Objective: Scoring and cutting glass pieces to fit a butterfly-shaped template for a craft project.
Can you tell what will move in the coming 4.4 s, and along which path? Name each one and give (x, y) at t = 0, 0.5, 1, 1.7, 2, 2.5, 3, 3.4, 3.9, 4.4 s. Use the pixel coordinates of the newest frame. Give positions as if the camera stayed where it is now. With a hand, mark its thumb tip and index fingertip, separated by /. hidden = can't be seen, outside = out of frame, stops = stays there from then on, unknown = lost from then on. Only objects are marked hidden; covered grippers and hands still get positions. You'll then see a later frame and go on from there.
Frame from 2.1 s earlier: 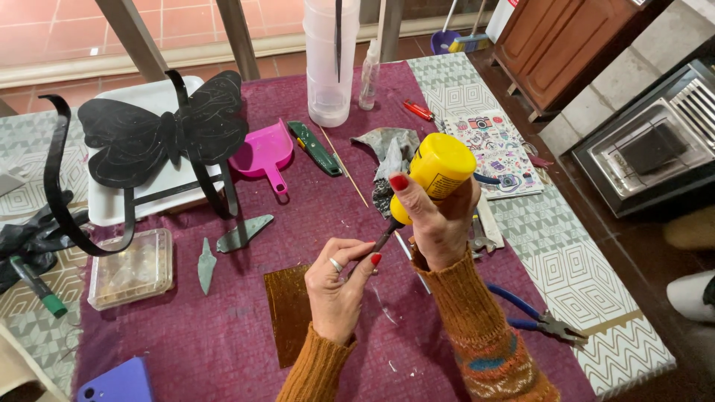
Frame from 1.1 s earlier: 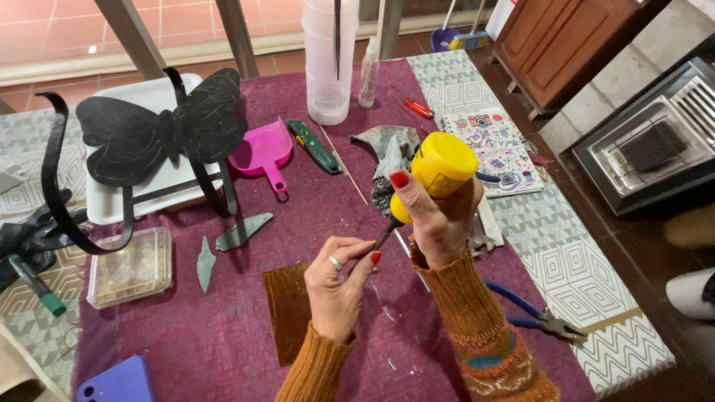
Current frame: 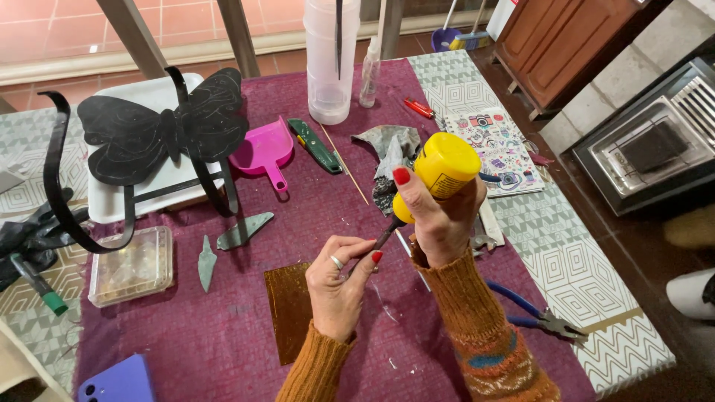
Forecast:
yellow oil bottle: (435, 176) (433, 176) (432, 178) (446, 158) (404, 153) (343, 158) (300, 161) (297, 176) stops
pen-style glass cutter: (377, 245) (376, 245) (377, 245) (364, 242) (326, 237) (308, 234) (298, 230) (311, 236) (335, 237) (344, 240)
small brass cap: (375, 269) (375, 269) (375, 269) (375, 269) (375, 269) (375, 269) (375, 269) (373, 268) (371, 267) (376, 233)
left hand: (378, 255)/(374, 243) (377, 255)/(375, 243) (376, 255)/(374, 243) (365, 253)/(363, 242) (324, 244)/(328, 232) (303, 237)/(305, 222) (299, 230)/(296, 219) (312, 243)/(308, 231) (335, 242)/(332, 230) (340, 249)/(341, 233)
right hand: (400, 175)/(421, 166) (399, 176)/(419, 167) (398, 177)/(417, 170) (464, 138)/(448, 140) (440, 130)/(424, 130) (376, 150)/(351, 142) (298, 178)/(317, 127) (361, 247)/(362, 236) (381, 269)/(377, 260) (387, 235)/(381, 223)

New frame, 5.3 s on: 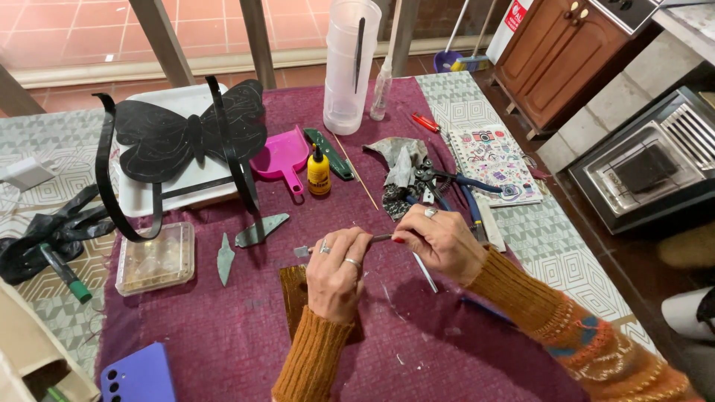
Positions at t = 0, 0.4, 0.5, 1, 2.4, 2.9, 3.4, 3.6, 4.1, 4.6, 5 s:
small brass cap: (395, 237) (401, 236) (398, 236) (403, 239) (405, 244) (404, 243) (401, 242) (403, 245) (403, 245) (400, 239) (377, 228)
left hand: (361, 250)/(365, 232) (364, 251)/(368, 234) (363, 251)/(368, 234) (362, 254)/(369, 235) (363, 259)/(372, 238) (365, 259)/(373, 237) (365, 258)/(372, 237) (366, 258)/(373, 237) (367, 256)/(373, 239) (365, 255)/(368, 237) (353, 243)/(350, 231)
right hand: (394, 236)/(401, 229) (401, 252)/(399, 222) (407, 247)/(401, 231) (403, 256)/(403, 229) (405, 257)/(412, 243) (404, 266)/(409, 236) (406, 259)/(403, 236) (402, 254)/(406, 241) (405, 259)/(407, 247) (405, 220)/(407, 222) (404, 149)/(410, 148)

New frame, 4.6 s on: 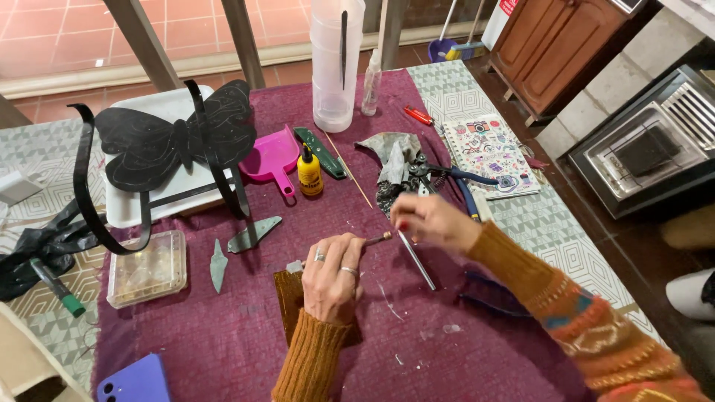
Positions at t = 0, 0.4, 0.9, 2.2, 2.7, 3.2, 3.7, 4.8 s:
pen-style glass cutter: (360, 246) (345, 238) (353, 233) (372, 255) (371, 243) (298, 251) (389, 243) (377, 266)
small brass cap: (387, 236) (363, 225) (368, 216) hidden hidden (288, 213) (431, 225) (416, 263)
grey and black patterned rag: (394, 166) (385, 163) (431, 184) (396, 231) (385, 224) (411, 185) stops
amber glass sheet: (290, 304) (290, 304) (290, 304) (290, 304) (290, 304) (290, 304) (303, 313) (312, 300)
left hand: (355, 252)/(357, 235) (343, 241)/(339, 229) (353, 242)/(351, 230) (369, 264)/(377, 251) (370, 251)/(380, 244) (292, 246)/(304, 234) (331, 340)/(292, 252) (339, 348)/(279, 270)
right hand: (396, 214)/(398, 216) (394, 142)/(399, 141) (470, 172)/(457, 171) (411, 247)/(407, 235) (384, 233)/(373, 237) (409, 211)/(419, 172) (366, 250)/(367, 245) (375, 250)/(367, 265)

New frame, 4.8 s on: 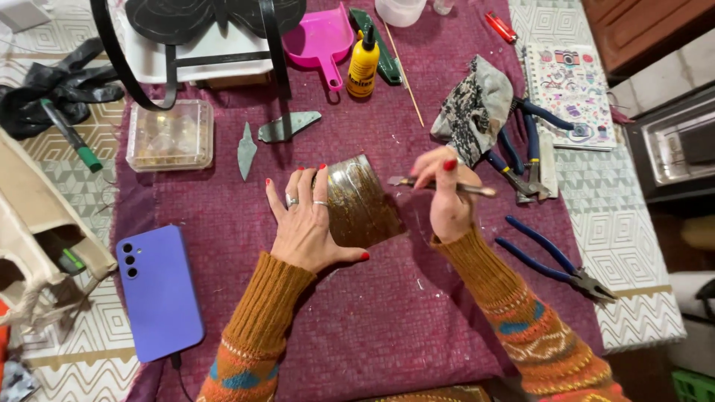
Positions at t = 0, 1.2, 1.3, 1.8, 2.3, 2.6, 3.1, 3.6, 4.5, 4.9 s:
pen-style glass cutter: (440, 185) (366, 136) (372, 140) (362, 150) (359, 155) (355, 158) (355, 161) (354, 164) (354, 172) (360, 176)
small brass cap: (489, 192) (416, 105) (425, 111) (403, 149) (397, 156) (386, 163) (381, 164) (378, 165) (374, 176) (381, 181)
left hand: (366, 262)/(318, 168) (365, 242)/(307, 159) (356, 221)/(304, 152) (341, 210)/(335, 185) (347, 209)/(332, 176) (342, 207)/(333, 172) (330, 205)/(307, 154) (327, 202)/(323, 155) (318, 200)/(308, 144) (320, 204)/(308, 148)
right hand: (448, 166)/(425, 183) (396, 98)/(373, 130) (412, 100)/(386, 137) (375, 126)/(370, 160) (370, 128)/(368, 161) (358, 134)/(358, 166) (352, 137)/(352, 168) (350, 138)/(351, 168) (348, 143)/(347, 174) (354, 147)/(351, 178)

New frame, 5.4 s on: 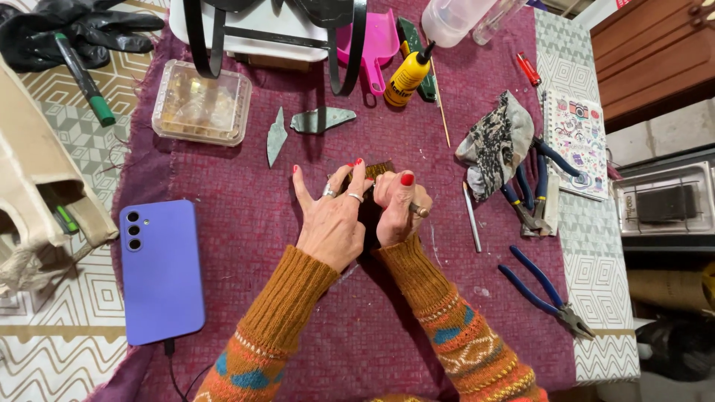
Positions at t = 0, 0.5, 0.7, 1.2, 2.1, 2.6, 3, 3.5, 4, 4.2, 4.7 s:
pen-style glass cutter: (409, 205) (414, 224) (418, 232) (424, 256) (431, 311) (435, 202) (426, 214) stops
small brass cap: (423, 212) (427, 230) (432, 238) (435, 263) (425, 203) (421, 177) (410, 178) stops
blue-handled pliers: (551, 298) (551, 298) (551, 298) (551, 298) (551, 298) (551, 298) (551, 298) (549, 292) (405, 276) (430, 260) (435, 230)
left hand: (349, 219)/(355, 160) (352, 235)/(360, 175) (355, 242)/(364, 182) (361, 262)/(372, 198) (371, 291)/(392, 232) (369, 280)/(357, 180) (372, 276)/(356, 175) (434, 276)/(429, 215) (430, 253)/(426, 247) (457, 273)/(444, 240) (333, 242)/(316, 196)
right hand: (410, 176)/(395, 204) (415, 193)/(399, 221) (420, 202)/(403, 228) (428, 227)/(408, 250) (426, 283)/(420, 299) (440, 220)/(449, 195) (489, 275)/(497, 250) (528, 305)/(544, 265) (428, 386)/(452, 318) (421, 316)/(432, 277) (440, 265)/(435, 237)

